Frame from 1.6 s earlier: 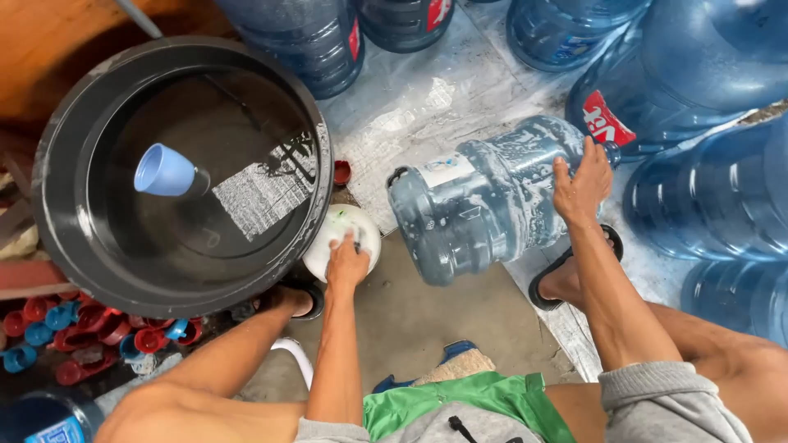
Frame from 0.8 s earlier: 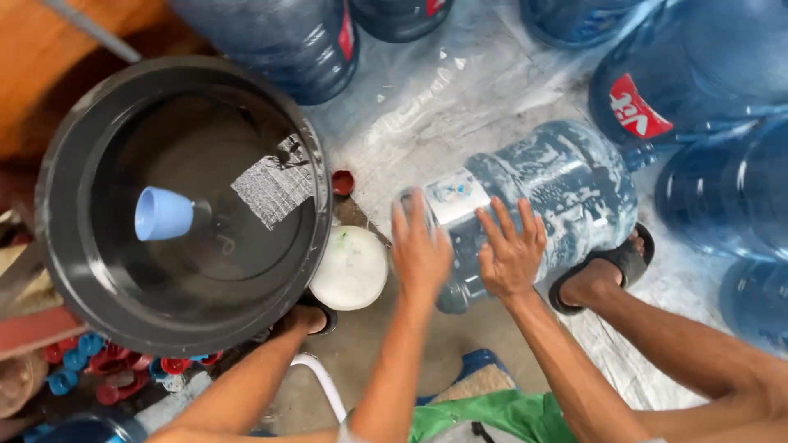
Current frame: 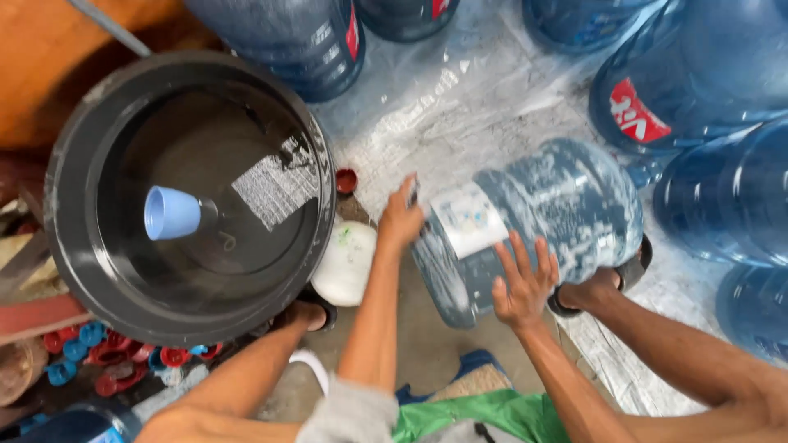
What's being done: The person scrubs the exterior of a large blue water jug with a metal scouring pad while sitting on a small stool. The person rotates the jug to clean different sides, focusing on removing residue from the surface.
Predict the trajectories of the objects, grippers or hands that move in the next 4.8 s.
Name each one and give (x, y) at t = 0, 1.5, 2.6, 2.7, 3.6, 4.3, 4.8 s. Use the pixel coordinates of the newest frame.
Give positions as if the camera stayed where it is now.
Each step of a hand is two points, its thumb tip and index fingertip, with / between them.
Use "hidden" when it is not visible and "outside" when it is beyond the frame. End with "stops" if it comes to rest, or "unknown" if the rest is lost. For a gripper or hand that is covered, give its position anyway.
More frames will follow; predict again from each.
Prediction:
soapy metal scouring pad: (412, 194) (410, 257) (403, 262) (404, 257) (413, 262) (418, 264) (403, 268)
left hand: (428, 201)/(415, 175) (425, 270)/(412, 230) (424, 273)/(391, 239) (428, 273)/(398, 239) (444, 264)/(409, 261) (444, 266)/(408, 255) (424, 271)/(415, 267)
right hand: (498, 279)/(496, 244) (505, 294)/(502, 256) (503, 291)/(499, 254) (503, 291)/(499, 254) (504, 296)/(502, 258) (504, 297)/(503, 259) (507, 302)/(508, 264)

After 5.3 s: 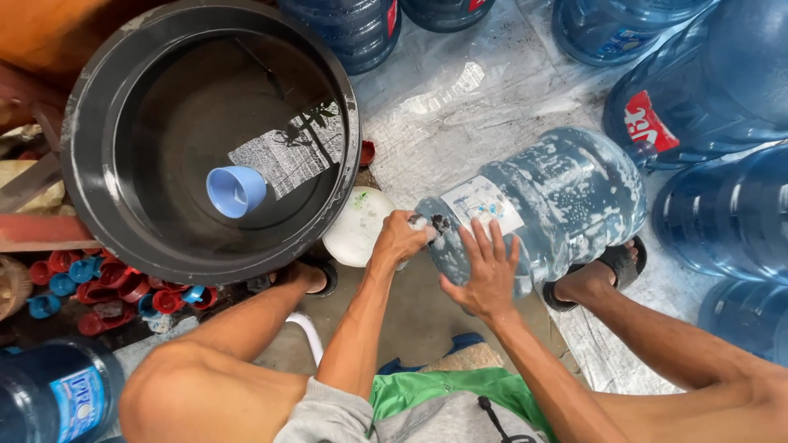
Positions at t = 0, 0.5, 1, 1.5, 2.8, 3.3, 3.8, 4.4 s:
soapy metal scouring pad: (419, 224) (425, 233) (431, 256) (411, 265) (371, 232) hidden hidden hidden
left hand: (433, 234)/(426, 234) (429, 240)/(422, 239) (448, 261)/(437, 264) (418, 269)/(415, 263) (434, 225)/(434, 223) (429, 227)/(437, 232) (440, 230)/(437, 230) (444, 226)/(440, 240)
right hand: (442, 276)/(459, 228) (444, 281)/(465, 232) (445, 278)/(474, 233) (442, 267)/(473, 226) (441, 260)/(470, 219) (442, 265)/(470, 221) (443, 264)/(471, 221) (449, 270)/(475, 227)

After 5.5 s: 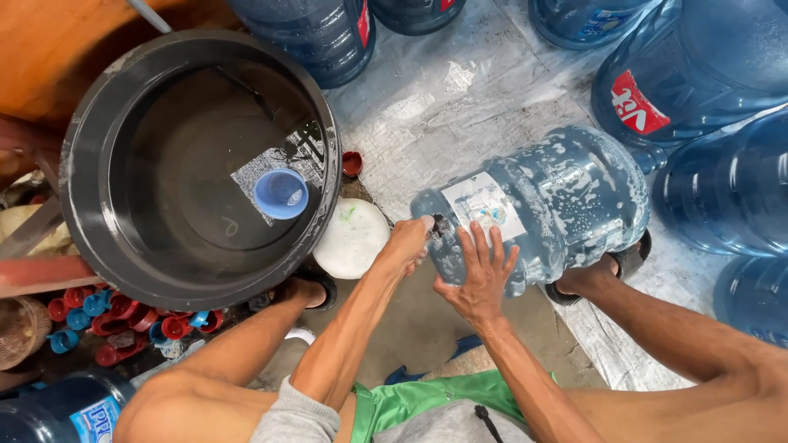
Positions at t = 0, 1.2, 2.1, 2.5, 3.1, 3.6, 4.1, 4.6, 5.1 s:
large soapy blue water jug with white label: (534, 209) (534, 209) (521, 203) (517, 204) (517, 204) (511, 203) (509, 203) (521, 199) (517, 197)
scrap of black sticker residue: (437, 224) (442, 233) (443, 250) (443, 250) (443, 250) (443, 250) (443, 250) hidden hidden
left hand: (429, 227)/(426, 244) (437, 238)/(432, 253) (429, 234)/(445, 214) (432, 237)/(448, 217) (444, 237)/(448, 215) (440, 235)/(447, 214) (441, 258)/(456, 242) (449, 252)/(447, 252) (446, 246)/(444, 242)
right hand: (438, 276)/(458, 229) (444, 284)/(464, 239) (451, 269)/(463, 249) (443, 259)/(459, 256) (448, 259)/(464, 260) (451, 249)/(464, 259) (458, 247)/(460, 249) (459, 214)/(448, 199) (454, 214)/(438, 198)

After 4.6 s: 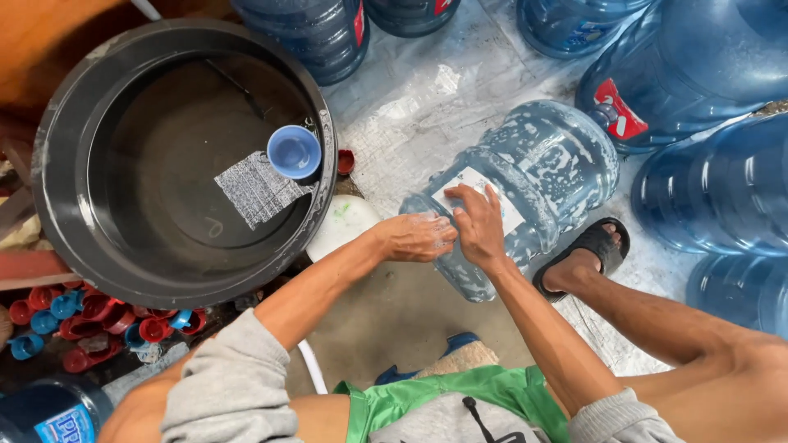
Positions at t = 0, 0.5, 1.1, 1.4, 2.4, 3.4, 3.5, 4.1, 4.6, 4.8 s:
large soapy blue water jug with white label: (517, 193) (512, 192) (516, 191) (516, 191) (515, 188) (521, 198) (521, 198) (528, 207) (522, 207) (519, 206)
scrap of black sticker residue: hidden hidden hidden hidden hidden hidden hidden (388, 183) (420, 246) (412, 249)
left hand: (447, 245)/(444, 245) (443, 241)/(440, 236) (441, 231)/(446, 230) (445, 233)/(448, 233) (434, 235)/(436, 235) (438, 234)/(432, 234) (441, 237)/(434, 239) (383, 189)/(385, 186) (419, 249)/(417, 251) (411, 253)/(409, 250)
right hand: (458, 208)/(446, 193) (453, 206)/(436, 192) (452, 205)/(436, 188) (455, 206)/(436, 191) (453, 206)/(432, 194) (452, 220)/(436, 205) (453, 223)/(438, 206) (473, 259)/(458, 231) (460, 260)/(449, 245) (452, 250)/(441, 240)

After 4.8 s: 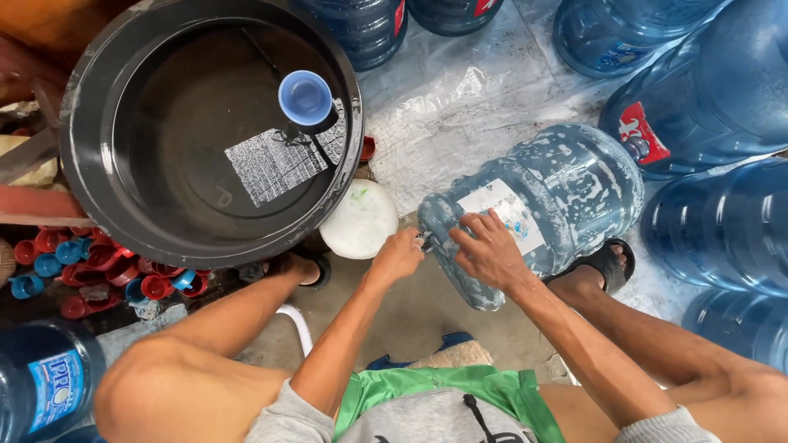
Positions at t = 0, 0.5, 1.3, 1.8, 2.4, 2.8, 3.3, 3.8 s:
large soapy blue water jug with white label: (536, 212) (536, 217) (528, 208) (524, 203) (520, 206) (520, 201) (523, 197) (528, 197)
scrap of black sticker residue: (422, 241) (419, 251) (414, 264) stops
left hand: (421, 245)/(419, 242) (414, 249)/(420, 259) (436, 251)/(438, 231) (456, 255)/(449, 252) (456, 263)/(439, 238) (464, 259)/(453, 262) (466, 256)/(451, 248) (465, 238)/(445, 219)
right hand: (462, 247)/(454, 236) (470, 258)/(463, 250) (474, 225)/(456, 208) (469, 216)/(452, 201) (465, 212)/(450, 196) (465, 206)/(449, 192) (465, 204)/(450, 192) (478, 198)/(465, 181)

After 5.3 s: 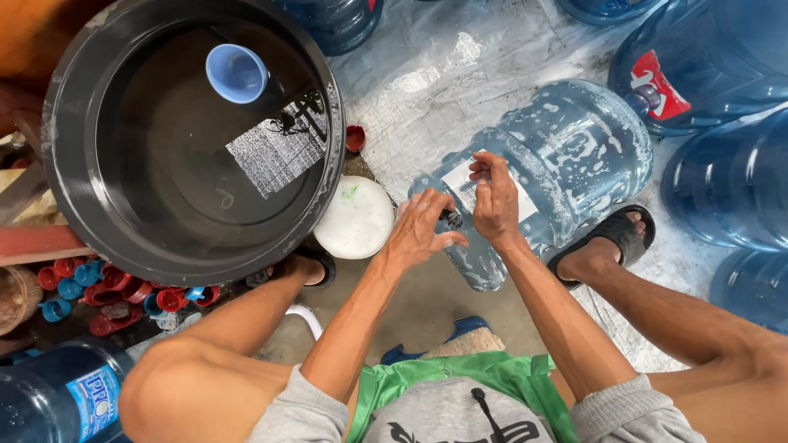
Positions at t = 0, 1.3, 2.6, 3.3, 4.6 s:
left hand: (468, 242)/(453, 208) (457, 236)/(443, 200) (454, 238)/(447, 210) (442, 211)/(446, 202) (442, 216)/(441, 215)
right hand: (486, 183)/(476, 157) (468, 180)/(459, 153) (469, 182)/(461, 154) (470, 180)/(459, 154) (469, 181)/(456, 165)

